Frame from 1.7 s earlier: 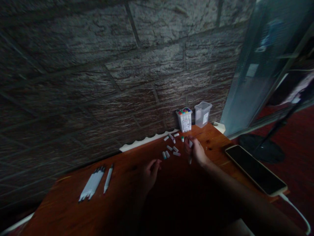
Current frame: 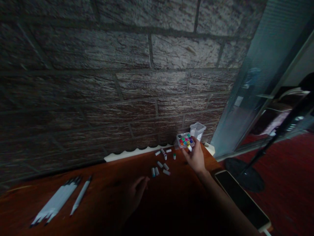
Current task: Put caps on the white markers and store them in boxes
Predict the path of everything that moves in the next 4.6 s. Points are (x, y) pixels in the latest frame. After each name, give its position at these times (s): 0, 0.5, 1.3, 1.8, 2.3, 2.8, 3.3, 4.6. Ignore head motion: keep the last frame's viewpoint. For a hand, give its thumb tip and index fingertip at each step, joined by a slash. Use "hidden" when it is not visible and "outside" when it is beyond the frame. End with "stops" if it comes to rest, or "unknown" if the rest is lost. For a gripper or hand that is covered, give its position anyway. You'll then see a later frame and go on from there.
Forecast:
white marker with yellow cap: (190, 149) (190, 147) (200, 115) hidden hidden hidden hidden hidden
white dual-tip marker: (81, 195) (81, 195) (81, 195) (81, 195) (81, 195) (117, 182) (123, 176) (138, 179)
white marker cap: (166, 172) (166, 172) (166, 172) (166, 172) (166, 172) (166, 172) (167, 173) (156, 184)
left hand: (147, 178)/(148, 183) (147, 178)/(149, 182) (147, 178)/(148, 186) (148, 178)/(150, 185) (123, 175)/(123, 171) (118, 175)/(119, 170) (120, 173)/(121, 166) (132, 177)/(130, 170)
right hand: (182, 148)/(192, 137) (182, 148)/(193, 135) (197, 111)/(197, 117) (182, 124)/(183, 124) (184, 161)/(186, 165) (175, 165)/(177, 168) (169, 174)/(170, 172) (158, 188)/(156, 182)

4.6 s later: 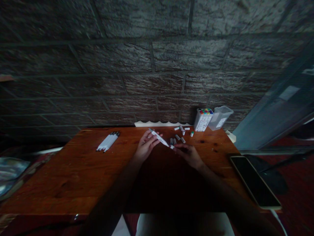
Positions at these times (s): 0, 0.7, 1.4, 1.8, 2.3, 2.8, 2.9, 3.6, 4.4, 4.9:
white dual-tip marker: (160, 139) (160, 140) (165, 142) (167, 146) (168, 142) (172, 142) (172, 142) (174, 142) (180, 155) (170, 146)
white marker cap: (173, 147) (172, 150) (171, 150) (167, 152) hidden hidden hidden hidden hidden hidden
pink-tipped marker cap: (182, 128) (182, 128) (182, 128) (182, 128) (182, 131) (184, 134) (184, 134) (183, 138) hidden hidden
left hand: (155, 137)/(154, 132) (157, 137)/(154, 133) (165, 144)/(164, 138) (169, 147)/(170, 141) (169, 146)/(172, 143) (169, 146)/(173, 142) (169, 146)/(173, 142) (171, 148)/(174, 142) (177, 159)/(177, 154) (169, 149)/(171, 143)
right hand: (175, 150)/(173, 147) (175, 155)/(171, 150) (172, 155)/(171, 151) (186, 128)/(185, 128) (181, 127)/(181, 126) (185, 137)/(184, 132) (185, 137)/(185, 132) (186, 141)/(184, 137) (189, 132)/(181, 144) (178, 141)/(177, 146)

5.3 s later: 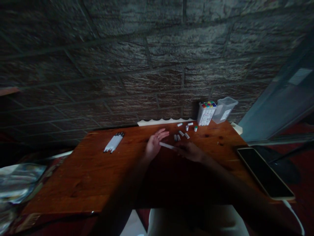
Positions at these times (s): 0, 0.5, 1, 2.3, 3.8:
white dual-tip marker: (168, 146) (187, 142) (194, 144) (193, 142) (197, 144)
pink-tipped marker cap: hidden (190, 132) (197, 139) (193, 135) (200, 136)
left hand: (157, 134)/(165, 130) (149, 133)/(158, 131) (156, 134)/(163, 134) stops
right hand: (174, 149)/(173, 150) (190, 137)/(184, 143) (199, 130)/(196, 145) (195, 128)/(190, 136) (201, 126)/(196, 136)

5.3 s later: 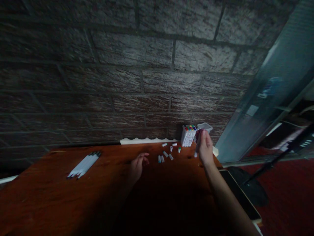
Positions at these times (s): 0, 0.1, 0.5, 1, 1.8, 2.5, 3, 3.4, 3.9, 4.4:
plastic box full of markers: (188, 136) (188, 136) (188, 136) (188, 136) (188, 136) (188, 136) (188, 136) (187, 136) (197, 133) (203, 135)
empty clear plastic box: (204, 129) (204, 129) (204, 129) (204, 129) (204, 129) (200, 135) (174, 161) (145, 157) (147, 158) (145, 155)
white dual-tip marker: hidden (200, 132) (194, 117) (192, 118) hidden hidden hidden hidden hidden hidden
pink-tipped marker cap: hidden (205, 120) (199, 109) (197, 109) hidden hidden hidden hidden hidden hidden
left hand: (142, 155)/(148, 155) (143, 155)/(148, 155) (143, 155)/(149, 155) (144, 155)/(150, 155) (145, 156)/(151, 155) (146, 156)/(152, 157) (160, 171)/(157, 154) (149, 158)/(141, 147) (150, 160)/(142, 147) (148, 158)/(139, 148)

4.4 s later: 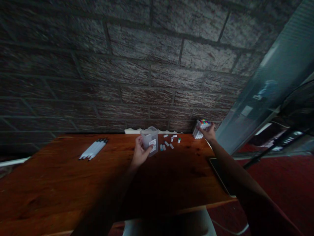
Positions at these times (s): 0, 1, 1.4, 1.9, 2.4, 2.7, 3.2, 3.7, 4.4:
bunch of white markers: (94, 149) (89, 154) (105, 156) (169, 166) (165, 166) stops
white dual-tip marker: hidden hidden hidden hidden (161, 151) (161, 151) (157, 151) (147, 154) (162, 157)
left hand: (152, 145)/(144, 137) (113, 140)/(104, 136) (112, 158)/(113, 149) (168, 175)/(173, 163) (143, 149)/(142, 154) (144, 148)/(143, 154) (152, 155)/(153, 154) (146, 149)/(148, 152) (165, 153)/(167, 155)
right hand: (199, 128)/(212, 123) (175, 144)/(173, 145) (177, 142)/(175, 143) (178, 142)/(176, 143) (174, 148)/(173, 146) (170, 153)/(167, 150) (165, 156)/(163, 156) (178, 141)/(181, 136) (175, 142)/(174, 139)

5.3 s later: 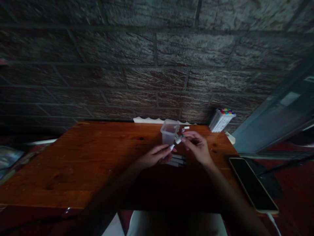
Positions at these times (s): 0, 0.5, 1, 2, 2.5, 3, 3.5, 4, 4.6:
white dual-tip marker: (168, 151) (164, 151) (162, 145) (157, 143) (155, 141) (158, 141) (162, 143) (145, 139) (146, 138)
green-tipped marker cap: (179, 140) (192, 138) stops
blue-tipped marker cap: (170, 138) (170, 138) (170, 138) (170, 138) (171, 132) (175, 137) (167, 139) (141, 134) (138, 130)
left hand: (171, 150)/(175, 152) (166, 144)/(170, 147) (165, 140)/(170, 142) (161, 137)/(165, 138) (157, 135)/(161, 136) (162, 143)/(164, 143) (164, 146)/(167, 144) (136, 126)/(143, 144) (131, 127)/(143, 134)
right hand: (183, 140)/(182, 135) (191, 138)/(192, 134) (177, 144)/(173, 142) (175, 155)/(175, 152) (171, 134)/(171, 131) (177, 140)/(175, 135) (174, 140)/(170, 135) (174, 137)/(176, 135) (177, 137)/(177, 135)

